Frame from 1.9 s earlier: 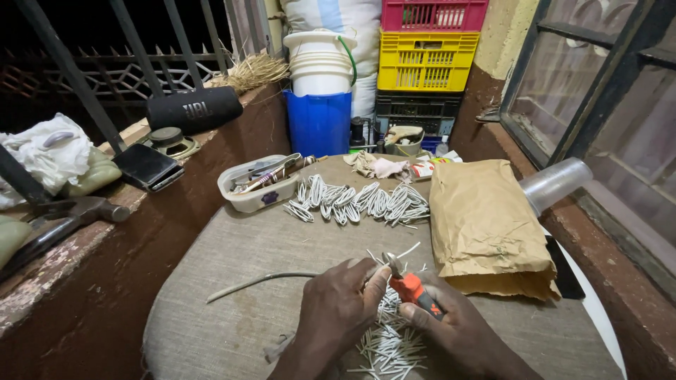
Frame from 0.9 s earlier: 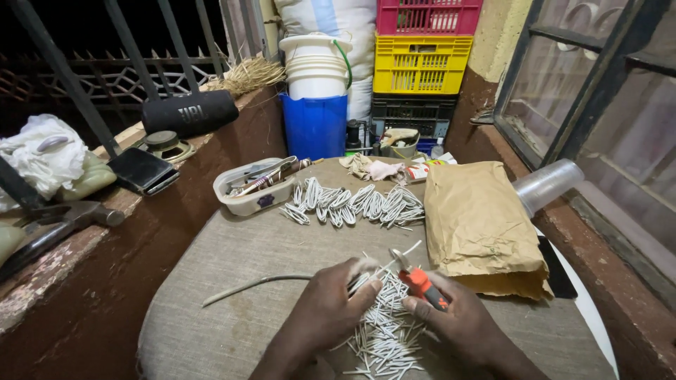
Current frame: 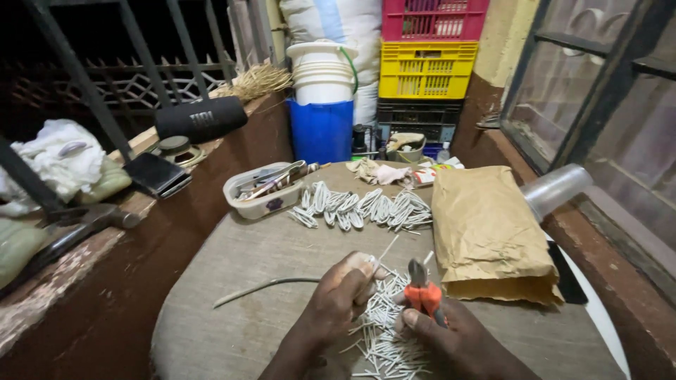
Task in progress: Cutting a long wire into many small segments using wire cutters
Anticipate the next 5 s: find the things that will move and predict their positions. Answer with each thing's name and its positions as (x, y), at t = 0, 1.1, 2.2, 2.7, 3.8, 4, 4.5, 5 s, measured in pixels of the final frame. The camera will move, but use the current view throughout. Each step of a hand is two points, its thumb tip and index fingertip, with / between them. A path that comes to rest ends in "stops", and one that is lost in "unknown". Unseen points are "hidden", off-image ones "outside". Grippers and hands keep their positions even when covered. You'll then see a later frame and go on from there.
orange-handled wire cutters: (421, 294) (416, 297) (420, 301) (431, 306) (445, 333) (449, 340) stops
long white wire: (375, 264) (377, 277) (381, 278) (378, 272) (354, 285) (359, 287) (414, 329) (428, 329)
left hand: (370, 267)/(384, 279) (390, 277)/(384, 292) (392, 282)/(390, 289) (387, 276)/(385, 287) (349, 249)/(359, 257) (351, 257)/(359, 274) (435, 350)/(413, 327) (435, 338)/(426, 347)
right hand: (408, 312)/(397, 307) (410, 319)/(410, 299) (402, 313)/(421, 326) (426, 323)/(441, 325) (382, 304)/(385, 304) (390, 285)/(387, 288) (420, 296)/(417, 294) (411, 296)/(411, 303)

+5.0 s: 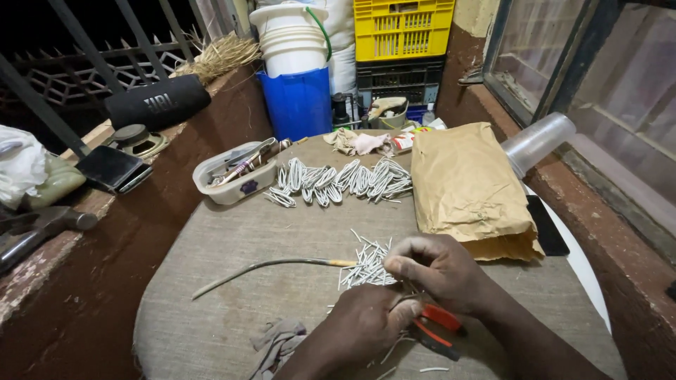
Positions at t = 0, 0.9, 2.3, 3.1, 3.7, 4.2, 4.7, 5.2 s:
long white wire: (409, 296) (395, 281) (377, 262) (374, 250) (398, 269) (407, 266) (360, 272) (410, 283)
left hand: (416, 304)/(410, 313) (406, 285)/(402, 281) (376, 276)/(374, 260) (375, 254)/(375, 263) (405, 274)/(399, 281) (401, 277)/(384, 304) (315, 232)/(342, 258) (416, 312)/(388, 283)
right hand: (389, 265)/(390, 273) (401, 243)/(394, 253) (393, 250)/(402, 268) (416, 230)/(388, 233) (439, 219)/(416, 239) (416, 226)/(402, 241) (412, 226)/(401, 251) (437, 214)/(426, 240)

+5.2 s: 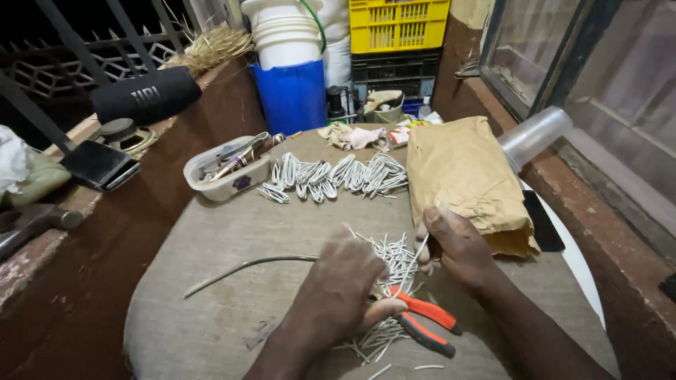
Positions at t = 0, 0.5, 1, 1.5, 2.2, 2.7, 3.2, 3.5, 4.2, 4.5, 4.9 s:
long white wire: (402, 281) (384, 248) (391, 254) (391, 250) (388, 261) (384, 265) (351, 256) (384, 251) (401, 248) (375, 235) (373, 244)
left hand: (408, 311)/(380, 281) (382, 261)/(350, 258) (386, 271)/(379, 274) (384, 262)/(371, 275) (384, 271)/(369, 289) (375, 267)/(368, 308) (288, 223)/(309, 243) (337, 245)/(349, 239) (385, 275)/(359, 272) (361, 249)/(338, 254) (368, 256)/(348, 260)
right hand: (430, 210)/(419, 236) (451, 199)/(435, 221) (397, 231)/(400, 239) (398, 238)/(398, 240) (413, 225)/(394, 250) (424, 221)/(404, 246) (422, 219)/(392, 233) (457, 199)/(433, 213) (496, 182)/(466, 201) (484, 191)/(454, 205) (464, 195)/(435, 212)

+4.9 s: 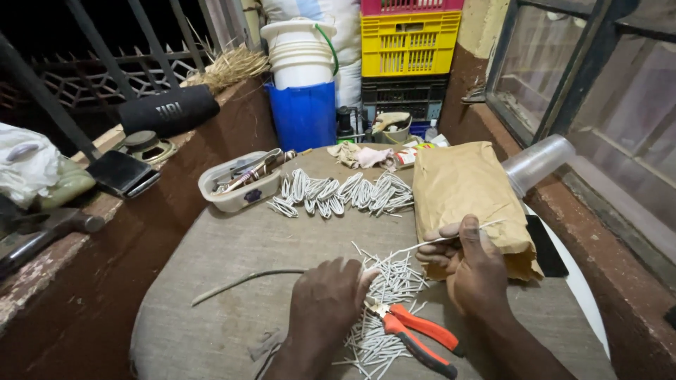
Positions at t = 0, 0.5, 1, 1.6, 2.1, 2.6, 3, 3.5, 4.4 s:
orange-handled wire cutters: (406, 325) (406, 325) (406, 325) (401, 319) (399, 269) (394, 267) (385, 267) (391, 263) (398, 259)
long white wire: (380, 262) (381, 260) (389, 262) (351, 256) (348, 252) (349, 257) (348, 259) (270, 312) (346, 262)
left hand: (374, 274)/(355, 277) (369, 277)/(367, 256) (378, 285)/(377, 251) (354, 263)/(348, 263) (352, 261)/(345, 249) (351, 269)/(345, 246) (351, 269)/(348, 259) (352, 271)/(348, 255) (356, 265)/(361, 256)
right hand: (470, 218)/(441, 233) (468, 222)/(444, 236) (451, 223)/(427, 235) (417, 345)/(420, 325) (408, 299)/(414, 293) (409, 296)/(394, 284) (394, 298)/(385, 265) (390, 290)/(385, 267) (388, 278)/(382, 293)

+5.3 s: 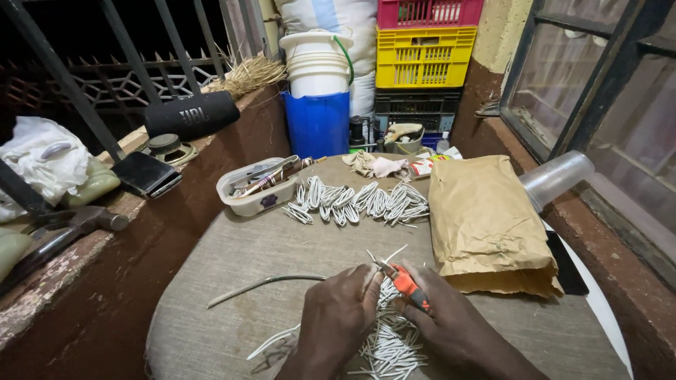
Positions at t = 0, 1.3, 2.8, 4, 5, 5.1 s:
orange-handled wire cutters: (405, 283) (423, 266) (413, 283) (425, 271) (428, 267) (429, 267)
long white wire: (373, 271) (379, 258) (375, 271) (375, 263) (384, 265) (384, 264)
left hand: (381, 279)/(373, 280) (374, 272)/(369, 252) (379, 278)/(377, 270) (376, 273)/(374, 270) (380, 280)/(357, 302) (379, 279)/(362, 299)
right hand: (394, 303)/(399, 266) (411, 283)/(419, 285) (408, 303)/(406, 270) (415, 288)/(417, 298) (407, 278)/(411, 275) (408, 275)/(416, 284)

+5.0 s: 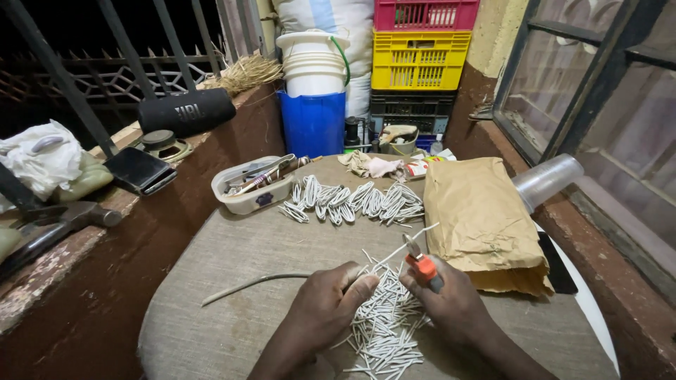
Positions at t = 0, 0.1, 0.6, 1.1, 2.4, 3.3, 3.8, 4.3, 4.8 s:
orange-handled wire cutters: (421, 266) (422, 267) (408, 282) (412, 287) (403, 285) (407, 286) (419, 281) (415, 285) (411, 294)
long white wire: (378, 264) (379, 263) (365, 261) (371, 276) (366, 269) (376, 276) (377, 281) (384, 299) (347, 300)
left hand: (375, 279)/(351, 300) (374, 278)/(356, 297) (364, 268)/(361, 290) (375, 281)/(363, 301) (368, 274)/(351, 300) (376, 283)/(359, 302) (363, 280)/(379, 290) (390, 301)/(364, 310) (327, 252)/(337, 273)
right hand: (401, 277)/(404, 275) (401, 275)/(409, 284) (393, 298)/(399, 310) (396, 303)/(391, 302) (391, 299)/(385, 298) (386, 301)/(402, 311) (398, 291)/(391, 301) (390, 297)/(387, 305) (380, 301)/(383, 318)

